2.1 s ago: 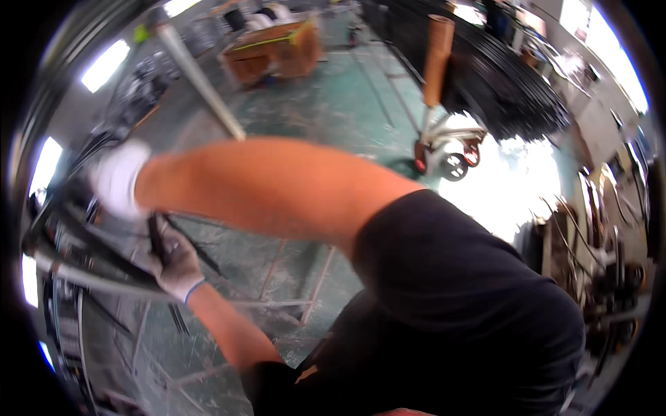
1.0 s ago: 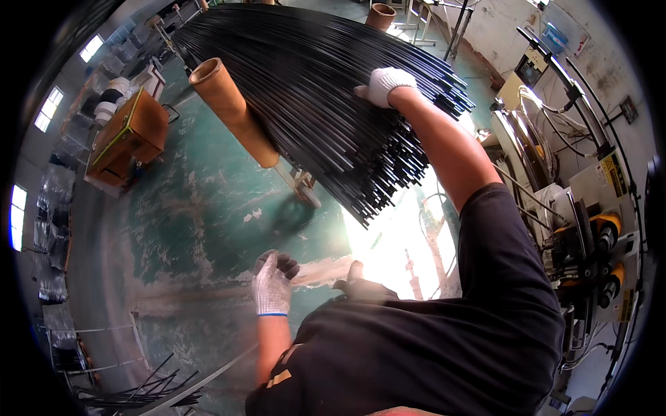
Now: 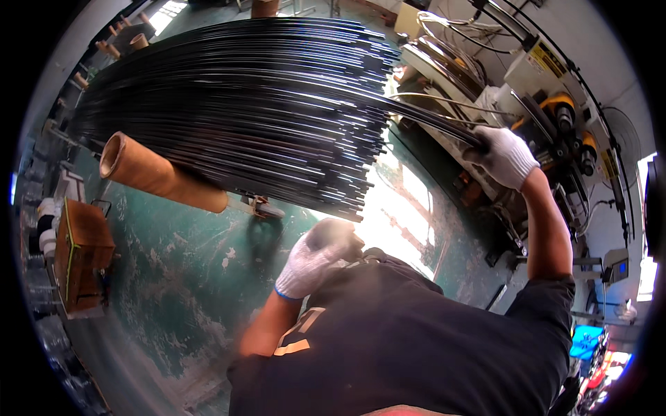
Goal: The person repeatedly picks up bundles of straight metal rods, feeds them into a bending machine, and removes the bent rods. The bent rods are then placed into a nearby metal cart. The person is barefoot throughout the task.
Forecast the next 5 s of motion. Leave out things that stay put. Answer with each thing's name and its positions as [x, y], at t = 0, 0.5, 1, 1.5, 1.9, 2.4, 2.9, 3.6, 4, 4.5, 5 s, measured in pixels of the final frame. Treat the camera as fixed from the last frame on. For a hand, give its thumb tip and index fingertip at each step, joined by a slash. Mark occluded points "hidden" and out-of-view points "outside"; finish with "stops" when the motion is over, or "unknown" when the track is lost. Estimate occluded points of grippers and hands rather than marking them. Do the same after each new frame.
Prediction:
bundle of black metal rods: [302, 83] [405, 160] [514, 194] [550, 148] [547, 123] [546, 129] [548, 146] [555, 144] [552, 148] [548, 138] [538, 137]
left hand: [344, 240]/[351, 230] [378, 120]/[400, 123] [487, 103]/[487, 102] [541, 91]/[542, 92] [480, 34]/[486, 36] [483, 54]/[484, 58] [470, 47]/[476, 50] [474, 51]/[475, 51] [495, 70]/[495, 73] [444, 32]/[450, 36] [357, 0]/[362, 3]
right hand: [469, 155]/[479, 149] [567, 252]/[570, 246] [571, 263]/[575, 261] [563, 192]/[563, 189] [578, 179]/[574, 177] [568, 157]/[568, 154] [558, 158]/[556, 159] [565, 162]/[562, 163] [553, 179]/[552, 174] [536, 189]/[532, 192] [494, 189]/[489, 191]

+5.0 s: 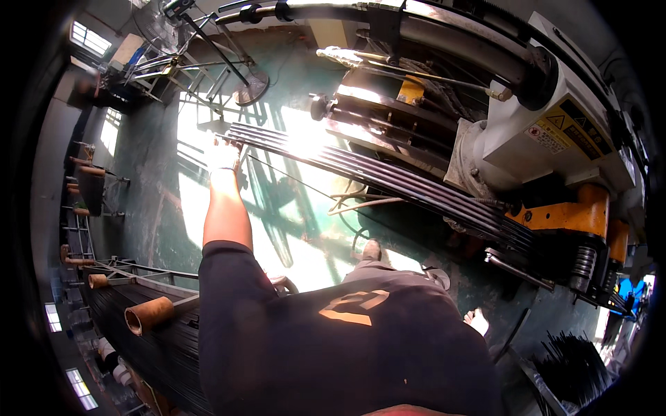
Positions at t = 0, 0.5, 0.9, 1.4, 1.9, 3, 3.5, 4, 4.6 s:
bundle of black metal rods: [541, 248] [538, 244] [545, 248] [547, 263] [582, 274] [582, 274] [586, 267] [592, 285] [582, 274]
left hand: [212, 140]/[224, 129] [224, 135]/[238, 127] [229, 127]/[234, 118] [212, 134]/[233, 124] [347, 213]/[361, 212] [418, 209]/[443, 220] [430, 157]/[437, 149] [612, 106]/[593, 77] unknown
right hand: [478, 308]/[473, 309] [473, 297]/[468, 301] [473, 298]/[470, 301] [468, 304]/[463, 309] [490, 290]/[490, 294] [569, 290]/[569, 285] [588, 265]/[584, 257] [592, 262]/[587, 256] [591, 262]/[591, 257]

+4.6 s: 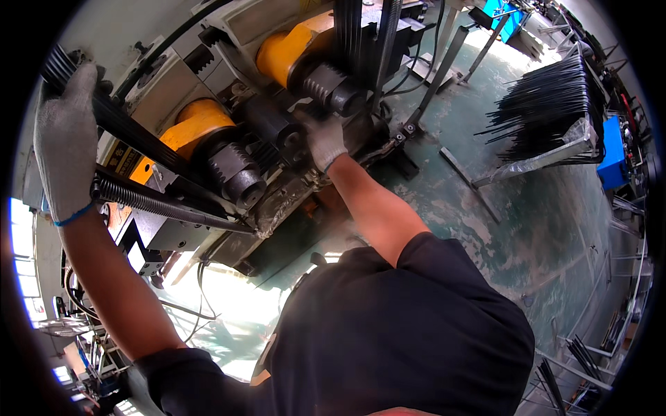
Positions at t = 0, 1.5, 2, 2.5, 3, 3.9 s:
bundle of black metal rods: [286, 146] [286, 150] [290, 148] [280, 145] [281, 139] [374, 362]
left hand: [77, 105]/[81, 77] [94, 28]/[100, 27] [72, 136]/[79, 132] [83, 165]/[83, 134] [97, 114]/[87, 98] outside
right hand: [298, 114]/[306, 105] [298, 116]/[308, 104] [305, 121]/[299, 115] [301, 130]/[295, 124] [302, 127]/[303, 117] [331, 236]/[319, 226]

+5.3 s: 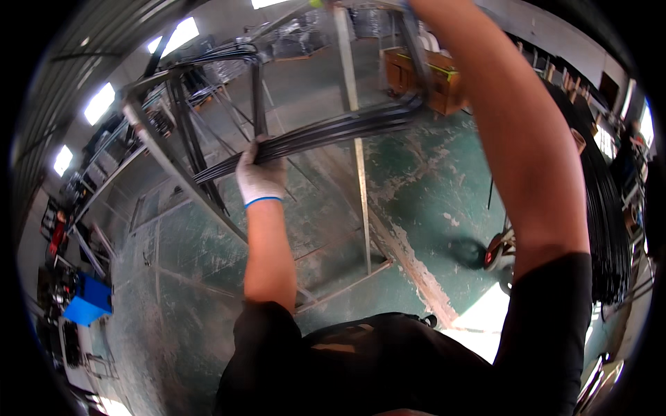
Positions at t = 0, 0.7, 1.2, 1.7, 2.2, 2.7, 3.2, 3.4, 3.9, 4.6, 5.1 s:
bundle of black metal rods: [349, 125] [271, 131] hidden hidden hidden hidden hidden hidden hidden hidden hidden
bundle of black metal rods: hidden hidden hidden [590, 180] [593, 189] [598, 223] [563, 284] [581, 316] [556, 411] hidden hidden
left hand: [251, 146]/[254, 141] [302, 202]/[310, 201] [520, 201]/[522, 204] [543, 215]/[543, 215] [521, 206]/[522, 207] [540, 263]/[540, 267] [591, 289]/[585, 302] [601, 297]/[598, 306] [613, 357]/[612, 358] unknown
right hand: [365, 13]/[384, 10] [574, 196]/[585, 196] [590, 218]/[596, 222] [588, 222]/[590, 227] [593, 229]/[595, 238] [595, 299]/[600, 306] unknown

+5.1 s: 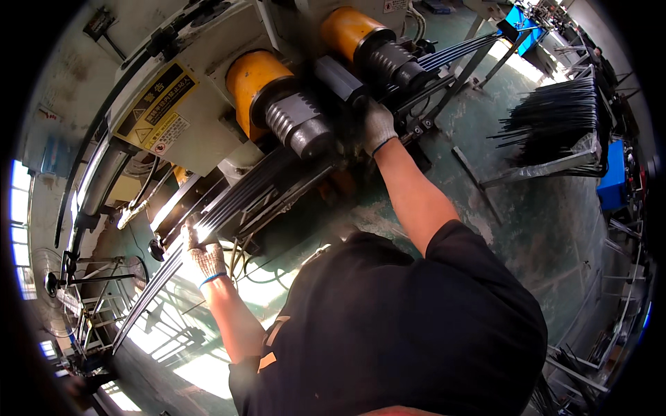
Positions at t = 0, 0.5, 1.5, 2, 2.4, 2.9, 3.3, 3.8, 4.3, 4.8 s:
bundle of black metal rods: [328, 135] [334, 128] [344, 122] [313, 139] [289, 155] [268, 169] [308, 148] [363, 136] [343, 109] [343, 109]
left hand: [186, 224]/[186, 218] [164, 250]/[165, 243] [190, 236]/[193, 226] [138, 307]/[141, 295] [124, 326]/[126, 318] [126, 326]/[127, 318] [127, 321]/[129, 312] [121, 331]/[127, 322] [227, 294]/[226, 282] [223, 260]/[230, 252]
right hand: [358, 98]/[351, 97] [358, 101]/[354, 105] [385, 138]/[380, 135] [387, 184]/[386, 186] [375, 222]/[368, 228] [358, 224]/[361, 225] [362, 227]/[365, 230] [356, 223]/[360, 229] [371, 198]/[371, 192] [388, 214]/[391, 218]

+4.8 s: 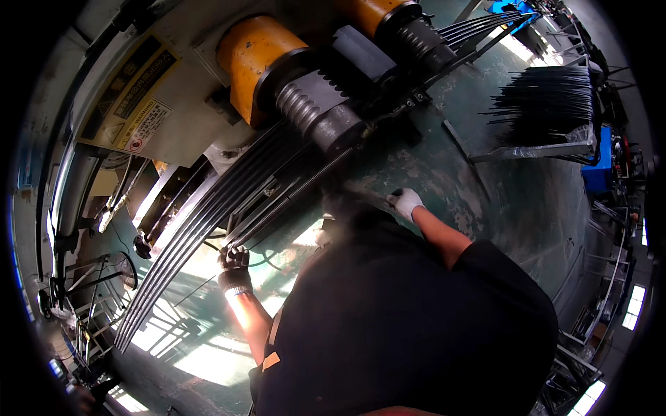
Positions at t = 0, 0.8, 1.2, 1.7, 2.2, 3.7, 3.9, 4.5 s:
bundle of black metal rods: [359, 94] [359, 86] [367, 96] [381, 102] [368, 93] [373, 93] [375, 94] [382, 90]
left hand: [217, 256]/[223, 246] [144, 277]/[148, 256] [63, 278]/[67, 254] unknown
right hand: [389, 197]/[391, 200] [392, 66]/[382, 64] [356, 78]/[355, 64] [359, 71]/[361, 59] [372, 67]/[359, 60] [363, 68]/[362, 58] [361, 74]/[356, 72] [364, 77]/[357, 73]

